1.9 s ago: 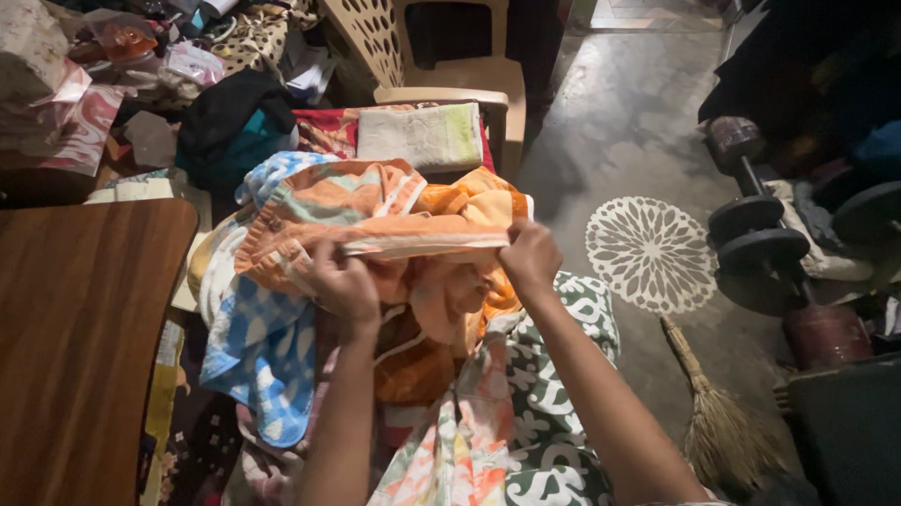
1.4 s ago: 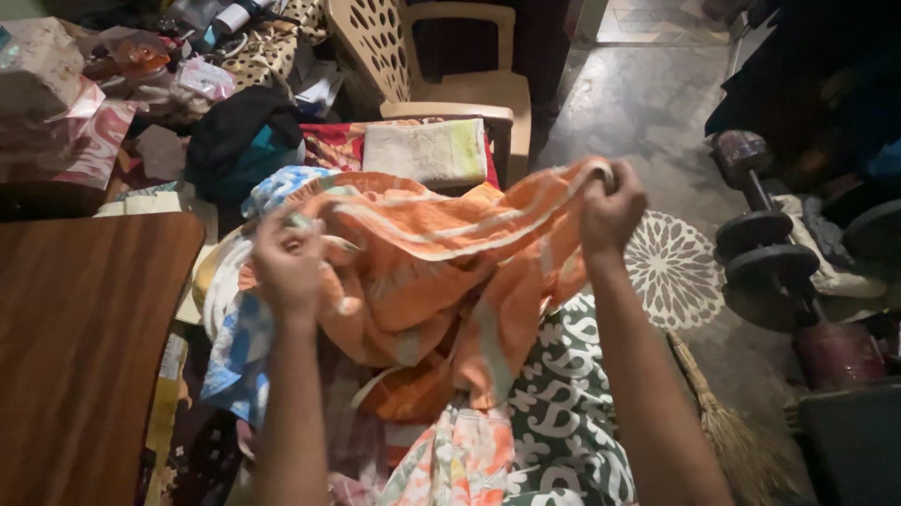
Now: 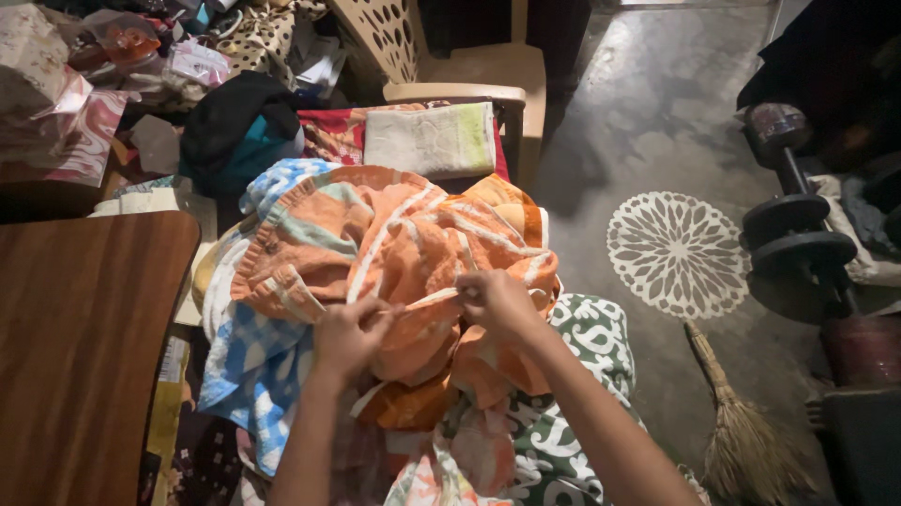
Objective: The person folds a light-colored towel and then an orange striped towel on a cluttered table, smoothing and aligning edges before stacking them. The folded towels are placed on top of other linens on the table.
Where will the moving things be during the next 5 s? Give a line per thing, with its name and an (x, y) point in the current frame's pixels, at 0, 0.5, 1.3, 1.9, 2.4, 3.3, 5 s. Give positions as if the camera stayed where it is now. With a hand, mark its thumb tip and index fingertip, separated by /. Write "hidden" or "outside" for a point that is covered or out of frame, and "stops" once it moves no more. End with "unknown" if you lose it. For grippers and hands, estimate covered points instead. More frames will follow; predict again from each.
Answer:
orange striped towel: (401, 267) (410, 275) (411, 273) (418, 289) (419, 286) (412, 283) (470, 231)
left hand: (401, 309)/(389, 311) (371, 328)/(366, 313) (397, 223)/(403, 221) (455, 271)/(462, 234) (424, 244)/(401, 230) (448, 299)/(448, 277) (406, 64)/(409, 52)
right hand: (465, 305)/(465, 294) (548, 237)/(552, 226) (494, 262)/(489, 229) (470, 285)/(458, 245) (473, 267)/(472, 262) (452, 291)/(449, 284) (631, 116)/(629, 106)

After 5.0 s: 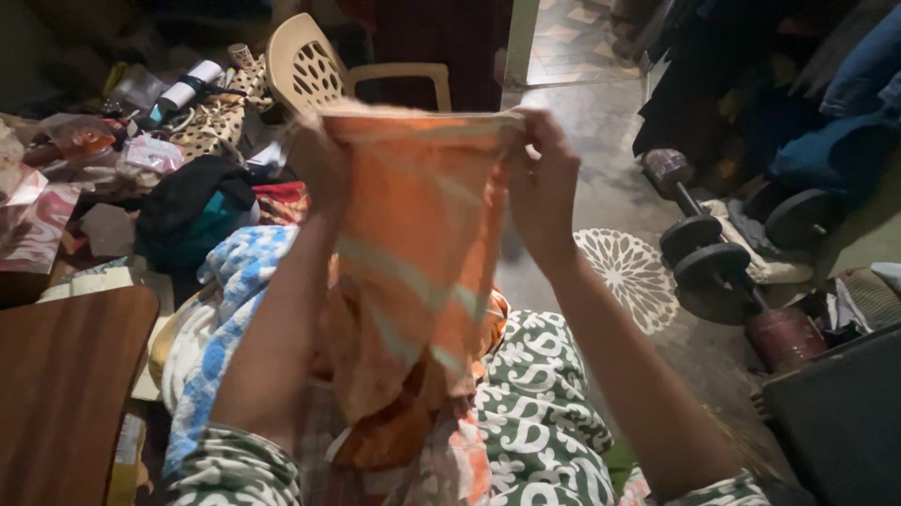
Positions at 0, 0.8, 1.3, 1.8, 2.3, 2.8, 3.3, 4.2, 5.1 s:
orange striped towel: (412, 246) (378, 282) (372, 282) (374, 285) (385, 298) stops
left hand: (343, 122)/(345, 112) (377, 298)/(401, 276) (394, 323)/(400, 304) (410, 339)/(412, 323) (336, 331)/(324, 323) (395, 328)/(396, 313) (394, 308)/(393, 294) (379, 375)/(377, 360) (293, 380)/(292, 349)
right hand: (510, 131)/(507, 125) (437, 273)/(428, 248) (404, 334)/(415, 307) (419, 335)/(424, 321) (468, 324)/(471, 320) (465, 328)/(466, 326) (460, 336)/(463, 328) (452, 353)/(449, 323) (418, 346)/(420, 337)

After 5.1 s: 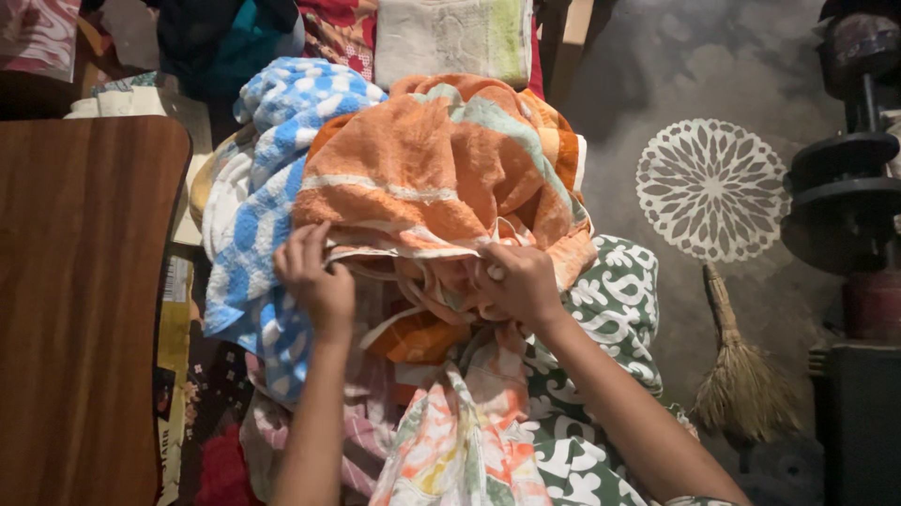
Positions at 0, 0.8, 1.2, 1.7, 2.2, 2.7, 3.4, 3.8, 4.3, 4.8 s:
orange striped towel: (443, 190) (440, 193) (441, 194) (439, 190) (443, 189) (443, 191) (432, 196) (476, 195) (471, 185) (479, 194)
left hand: (327, 261)/(329, 228) (283, 248)/(274, 243) (284, 258)/(290, 246) (287, 271)/(289, 249) (361, 284)/(322, 256) (319, 282)/(311, 272) (239, 236)/(238, 229) (431, 274)/(440, 241) (491, 250)/(485, 242) (542, 278)/(516, 240)
right hand: (476, 262)/(480, 253) (473, 265)/(486, 263) (489, 257)/(495, 247) (484, 258)/(488, 246) (483, 258)/(489, 247) (481, 259)/(487, 248) (510, 250)/(504, 220) (534, 239)/(537, 223) (530, 244)/(537, 236) (557, 253)/(526, 227)

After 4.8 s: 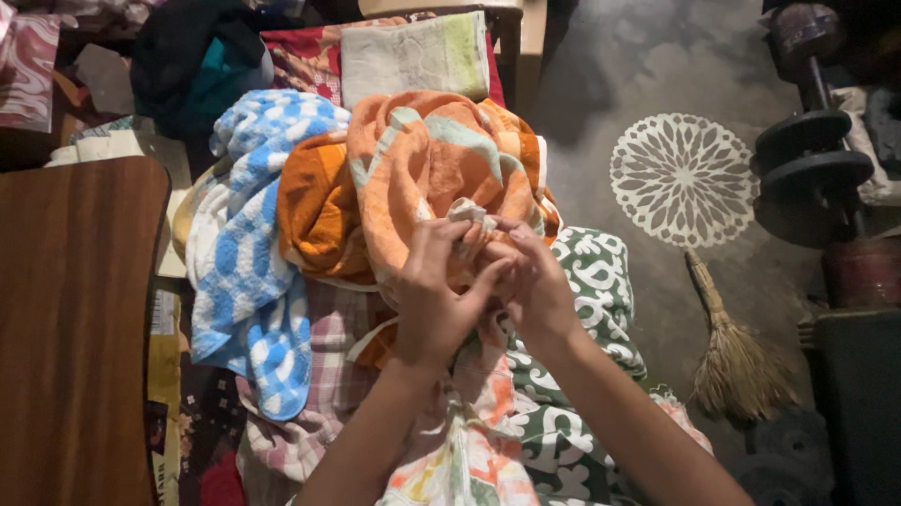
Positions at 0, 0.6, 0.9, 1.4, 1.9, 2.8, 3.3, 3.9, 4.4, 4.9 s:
orange striped towel: (436, 190) (416, 201) (413, 221) (361, 175) (371, 78) outside (393, 134) (414, 187) (422, 197) (394, 189)
left hand: (499, 260)/(471, 226) (388, 250)/(389, 218) (346, 212)/(355, 177) outside outside unknown
right hand: (515, 238)/(487, 219) (426, 242)/(413, 206) (391, 202)/(379, 172) (407, 124)/(415, 130) outside (490, 13)/outside outside (648, 116)/(639, 116) (653, 163)/(652, 153) (619, 194)/(614, 178)

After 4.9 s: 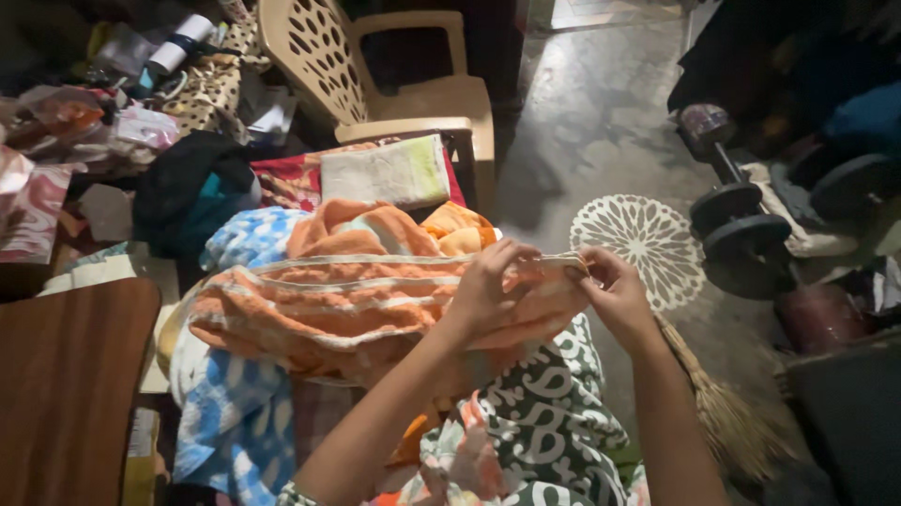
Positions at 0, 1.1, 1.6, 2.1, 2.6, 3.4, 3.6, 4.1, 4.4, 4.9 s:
orange striped towel: (380, 295) (420, 300) (390, 293) (388, 309) (412, 304) (426, 302) (420, 309) (407, 312) (423, 303) (407, 300)
left hand: (528, 288)/(533, 259) (408, 275)/(402, 268) (442, 286)/(444, 283) (379, 307)/(379, 289) (334, 314)/(338, 307) (325, 329)/(320, 313) (306, 325)/(296, 316) (272, 264)/(269, 263) (322, 259)/(310, 264) (490, 325)/(475, 324)
right hand: (580, 280)/(573, 266) (651, 279)/(649, 269) (531, 298)/(527, 264) (504, 314)/(503, 300) (528, 305)/(523, 298) (558, 287)/(556, 278) (557, 295)/(553, 285) (528, 286)/(524, 286) (548, 268)/(531, 265) (498, 329)/(502, 316)

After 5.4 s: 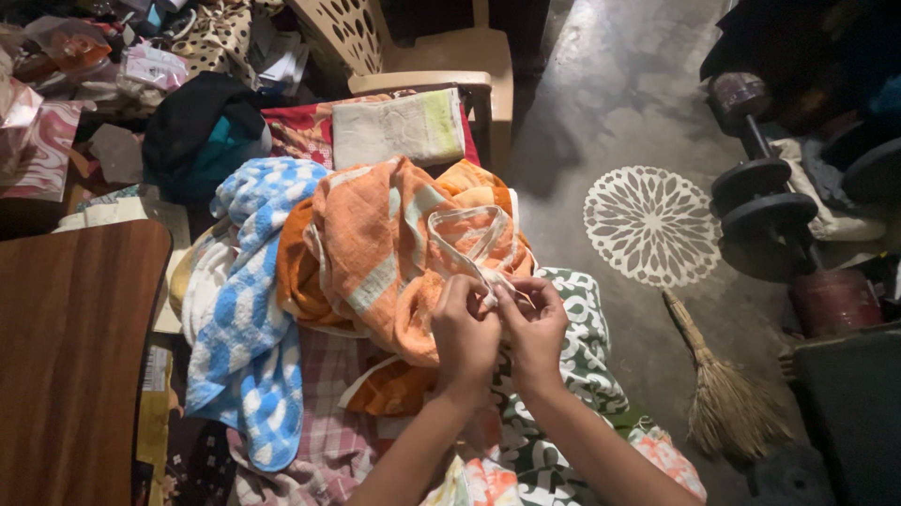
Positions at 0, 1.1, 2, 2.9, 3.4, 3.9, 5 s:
orange striped towel: (411, 256) (418, 262) (469, 139) outside (386, 43) outside (360, 217)
left hand: (491, 299)/(482, 296) (448, 252)/(456, 251) outside outside outside outside (260, 183)/(245, 158)
right hand: (500, 291)/(512, 285) (524, 301)/(526, 280) outside outside outside (624, 36)/(617, 21) (472, 178)/(477, 163)

